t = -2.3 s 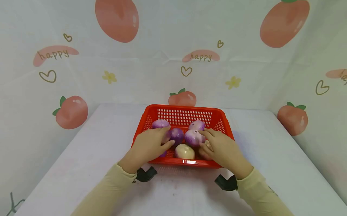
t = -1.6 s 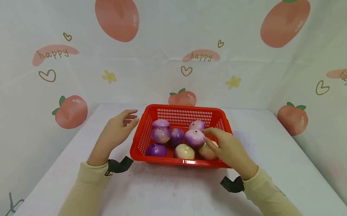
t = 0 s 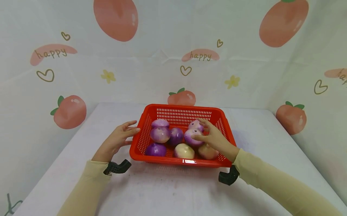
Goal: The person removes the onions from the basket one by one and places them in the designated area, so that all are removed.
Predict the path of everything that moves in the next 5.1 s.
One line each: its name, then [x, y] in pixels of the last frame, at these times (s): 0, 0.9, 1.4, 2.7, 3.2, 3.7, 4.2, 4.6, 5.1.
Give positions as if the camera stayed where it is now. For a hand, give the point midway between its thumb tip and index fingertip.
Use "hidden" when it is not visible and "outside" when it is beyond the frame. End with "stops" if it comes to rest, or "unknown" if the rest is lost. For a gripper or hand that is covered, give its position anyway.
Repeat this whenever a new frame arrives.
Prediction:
purple onion with pale base: [194, 137] [194, 137] [194, 138] [194, 137] [196, 132] [224, 99] [247, 93] [250, 99] [246, 105]
right hand: [193, 127] [194, 133] [193, 134] [193, 136] [195, 130] [224, 98] [247, 91] [252, 95] [249, 104]

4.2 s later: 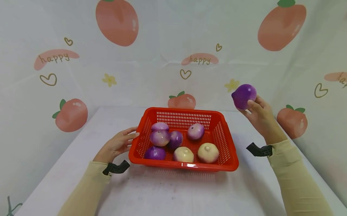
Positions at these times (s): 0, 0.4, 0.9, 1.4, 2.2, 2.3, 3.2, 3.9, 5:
purple onion with pale base: [245, 97] [248, 102] [245, 109] [239, 119] [235, 122] stops
right hand: [246, 95] [251, 98] [249, 108] [240, 118] [237, 123] stops

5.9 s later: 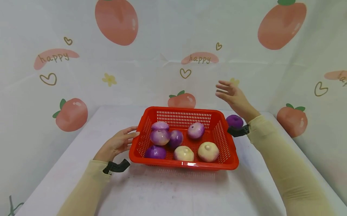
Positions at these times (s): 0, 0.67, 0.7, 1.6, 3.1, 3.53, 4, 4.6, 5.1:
cream-topped purple onion: [160, 137] [160, 137] [160, 137] [160, 137] [242, 93] [256, 106] [259, 116] [256, 122] [253, 122]
right hand: [216, 87] [162, 120] [160, 121] [156, 137] [244, 90] [260, 105] [263, 116] [258, 122] [256, 122]

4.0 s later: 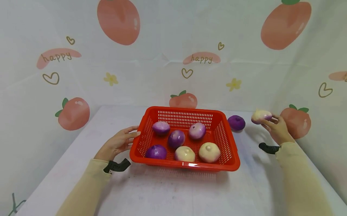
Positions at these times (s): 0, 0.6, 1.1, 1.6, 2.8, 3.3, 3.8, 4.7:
cream-topped purple onion: [261, 117] [258, 122] [255, 123] stops
right hand: [265, 117] [261, 123] [258, 123] [259, 123] [257, 125] unknown

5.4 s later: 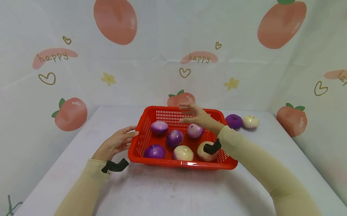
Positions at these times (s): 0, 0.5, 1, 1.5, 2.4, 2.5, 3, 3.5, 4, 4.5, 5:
purple and white onion: [175, 139] [175, 139] [175, 139] [174, 138] [189, 105] [194, 103] [221, 98] [248, 100] [266, 103] [270, 113] [275, 122]
right hand: [178, 113] [171, 127] [171, 136] [171, 138] [187, 102] [192, 99] [219, 94] [247, 97] [267, 102] unknown

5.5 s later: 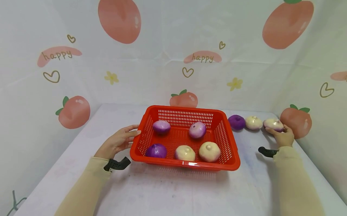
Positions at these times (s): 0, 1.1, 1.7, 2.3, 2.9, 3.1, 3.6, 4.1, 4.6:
right hand: [277, 126] [276, 126] [277, 126] [276, 127] [280, 128] [281, 128] [277, 105] [223, 92] [181, 125]

